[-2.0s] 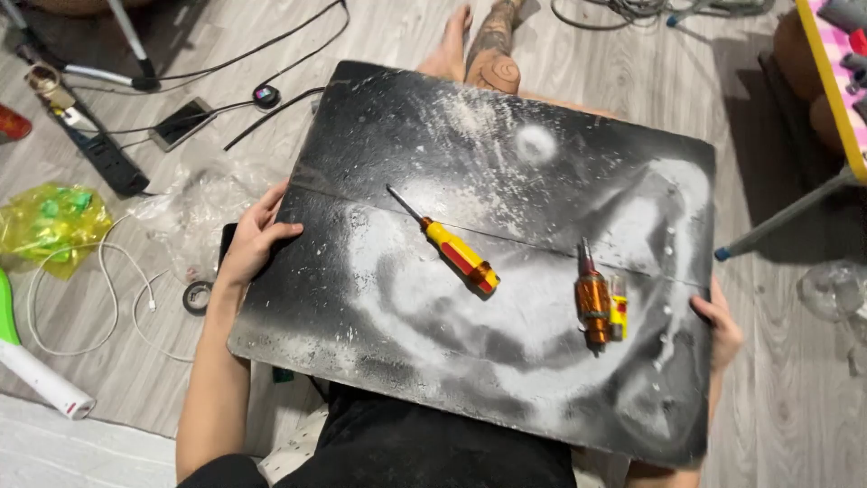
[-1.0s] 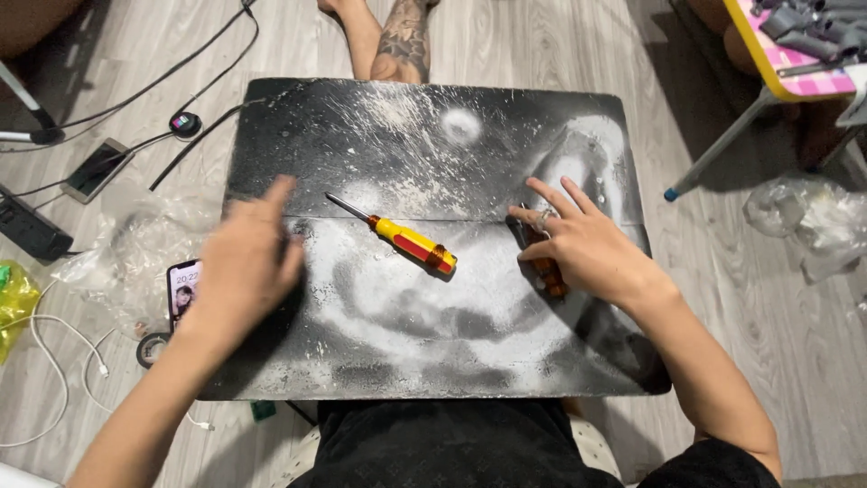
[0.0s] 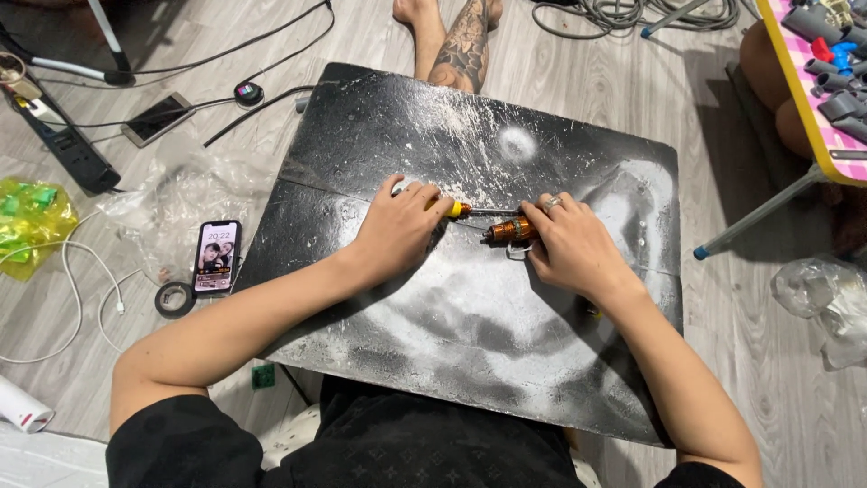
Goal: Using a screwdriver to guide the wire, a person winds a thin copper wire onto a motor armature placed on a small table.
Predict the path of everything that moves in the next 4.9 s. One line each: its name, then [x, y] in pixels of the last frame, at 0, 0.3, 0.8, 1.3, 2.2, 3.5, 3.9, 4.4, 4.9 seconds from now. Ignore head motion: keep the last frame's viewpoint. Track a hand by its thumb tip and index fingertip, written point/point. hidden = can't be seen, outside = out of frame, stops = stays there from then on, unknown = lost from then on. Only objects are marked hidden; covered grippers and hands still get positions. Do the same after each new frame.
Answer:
yellow and red screwdriver: [452, 209] [441, 208] stops
copper-wound motor armature: [515, 232] [515, 228] [557, 198] [521, 226] hidden [523, 258] stops
thin wire: [516, 252] [516, 252] [538, 234] [513, 253] [486, 264] [487, 253] [489, 257] [489, 265] [488, 255]
left hand: [424, 221]/[447, 206] [437, 215]/[452, 204] [448, 237]/[464, 225] [485, 283]/[503, 268] [479, 275]/[483, 269] [474, 247]/[472, 246] [478, 251]/[475, 248] [483, 266]/[483, 264] [476, 249]/[471, 245]
right hand: [537, 250]/[528, 213] [539, 242]/[531, 210] [560, 214]/[557, 179] [521, 251]/[520, 209] [476, 287]/[465, 247] [489, 266]/[485, 232] [488, 258]/[485, 252] [481, 263]/[478, 261] [490, 253]/[485, 252]

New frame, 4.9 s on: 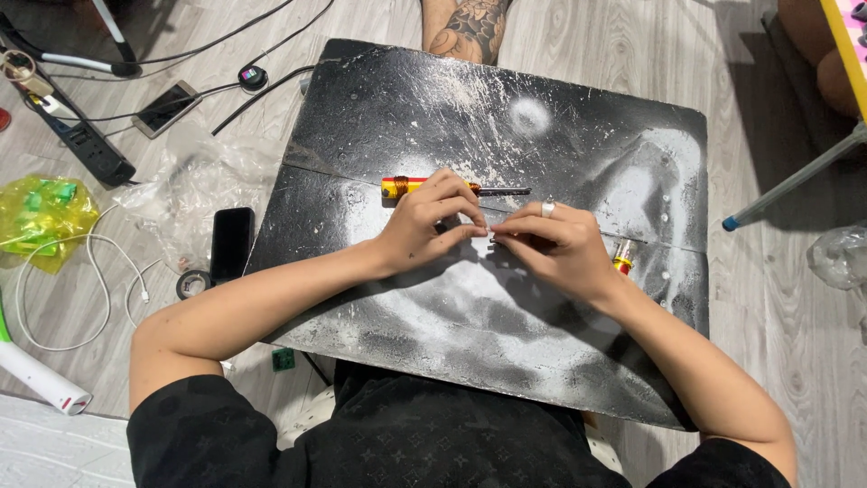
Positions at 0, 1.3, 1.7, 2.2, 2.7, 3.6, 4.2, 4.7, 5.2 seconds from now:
left hand: [486, 229]/[480, 225] [492, 239]/[483, 237] [491, 233]/[482, 234] [489, 234]/[490, 229] [492, 242]/[489, 238] [490, 236]/[495, 208] [491, 245]/[496, 231] [482, 220]/[494, 214] [492, 254]/[498, 207]
right hand: [500, 234]/[494, 233] [500, 237]/[495, 236] [498, 238]/[494, 236] [500, 237]/[494, 234] [497, 234]/[492, 235] [506, 226]/[499, 215] [504, 233]/[495, 226] [500, 233]/[495, 212] [491, 239]/[485, 227]

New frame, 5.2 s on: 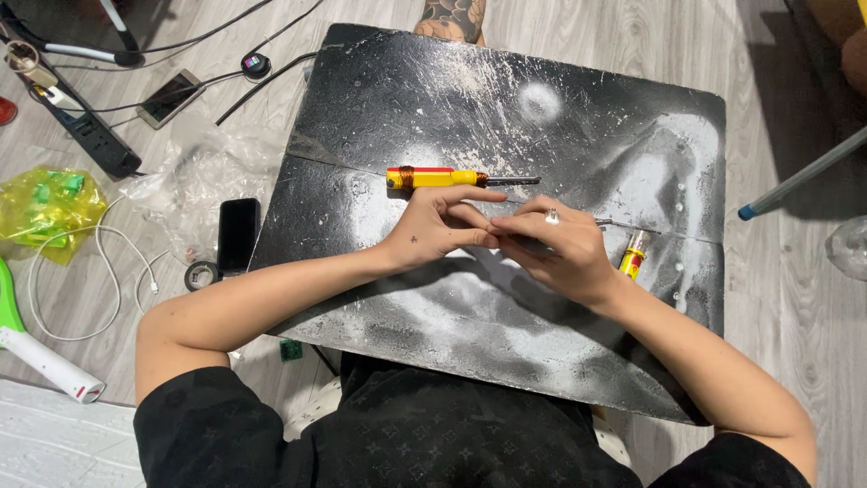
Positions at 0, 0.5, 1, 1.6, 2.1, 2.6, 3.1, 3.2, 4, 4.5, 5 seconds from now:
thin wire: [493, 236] [501, 240] [528, 219] [509, 229] [518, 226] [503, 235] [499, 234] stops
left hand: [499, 246]/[506, 197] [504, 250]/[515, 203] [505, 230]/[512, 211] [498, 225]/[505, 210] [502, 234]/[507, 224] [494, 240]/[497, 230] [497, 238]/[499, 221] [495, 236]/[495, 225] [495, 235]/[502, 216] stops
right hand: [498, 231]/[492, 219] [506, 229]/[501, 214] [567, 185]/[607, 146] [611, 145]/[757, 121] [581, 169]/[612, 125] [565, 213]/[545, 172] [533, 244]/[527, 210] [534, 242]/[526, 208] [531, 252]/[519, 204] [522, 246]/[521, 227] [525, 247]/[523, 225]

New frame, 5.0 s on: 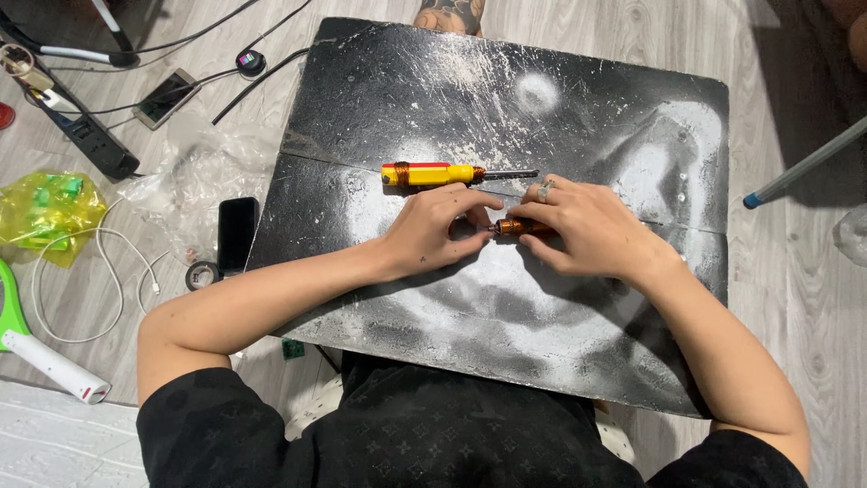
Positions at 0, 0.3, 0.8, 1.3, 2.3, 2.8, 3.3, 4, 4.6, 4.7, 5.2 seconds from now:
copper-wound motor armature: [531, 225] [534, 224] [533, 225] [559, 197] stops
thin wire: [490, 230] [495, 229] [495, 232] [495, 225] [510, 209] [514, 204] [510, 206] [506, 198] [494, 221] stops
left hand: [488, 232]/[500, 207] [492, 237]/[498, 214] [489, 232]/[491, 226] [490, 229]/[497, 221] [494, 221]/[502, 220] [494, 225]/[502, 188] [488, 218]/[492, 222] [479, 199]/[486, 197] [488, 217]/[504, 206] [487, 217]/[501, 206] [487, 213]/[497, 203]
right hand: [521, 238]/[519, 216] [528, 238]/[521, 216] [530, 238]/[516, 216] [498, 230]/[502, 227] [534, 195]/[544, 206] [531, 200]/[540, 210] [538, 195]/[537, 197] [531, 199]/[533, 202] [504, 229]/[503, 228] [504, 229]/[503, 228] [510, 221]/[506, 222]

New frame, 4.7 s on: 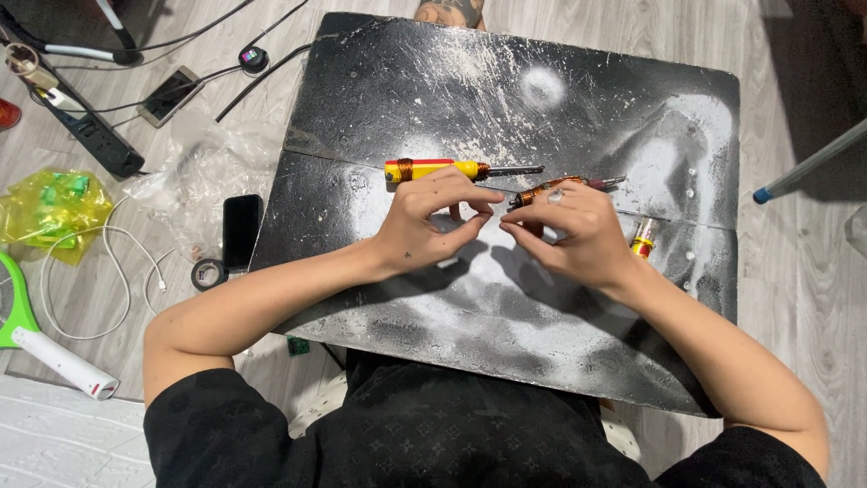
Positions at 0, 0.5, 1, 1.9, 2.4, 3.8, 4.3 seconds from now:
yellow and red screwdriver: [455, 169] [455, 169] [455, 169] [455, 169] [455, 169] [497, 194] [484, 165]
left hand: [489, 212]/[503, 201] [489, 208]/[499, 198] [491, 211]/[496, 210] [486, 210]/[487, 211] [483, 210]/[483, 210] [491, 225]/[508, 202] [479, 208]/[494, 168]
right hand: [506, 225]/[505, 223] [512, 217]/[508, 217] [510, 214]/[503, 215] [505, 227]/[497, 229] [521, 214]/[514, 210] [514, 211]/[515, 217] [519, 205]/[521, 214]

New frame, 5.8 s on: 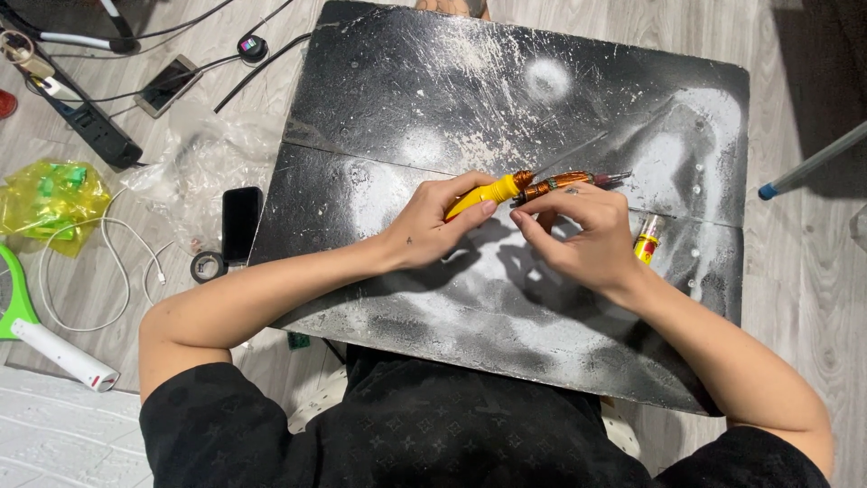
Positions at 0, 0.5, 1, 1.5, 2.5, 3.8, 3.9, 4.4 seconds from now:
yellow and red screwdriver: [501, 190] [499, 195] [508, 255] [493, 218] [483, 216] [475, 187] [476, 186] [471, 169]
thin wire: [511, 211] [498, 224] [508, 228] [499, 233] [494, 226] [479, 203] [478, 203] hidden
left hand: [490, 205]/[505, 193] [491, 205]/[503, 194] [500, 263]/[498, 243] [486, 231]/[486, 210] [473, 231]/[470, 210] [468, 203]/[458, 183] [469, 200]/[461, 183] [464, 182]/[461, 170]
right hand: [518, 209]/[518, 218] [505, 223]/[503, 231] [515, 227]/[516, 228] [507, 238]/[509, 236] [511, 232]/[505, 228] [520, 227]/[485, 210] [521, 226]/[482, 209] [506, 238]/[471, 230]

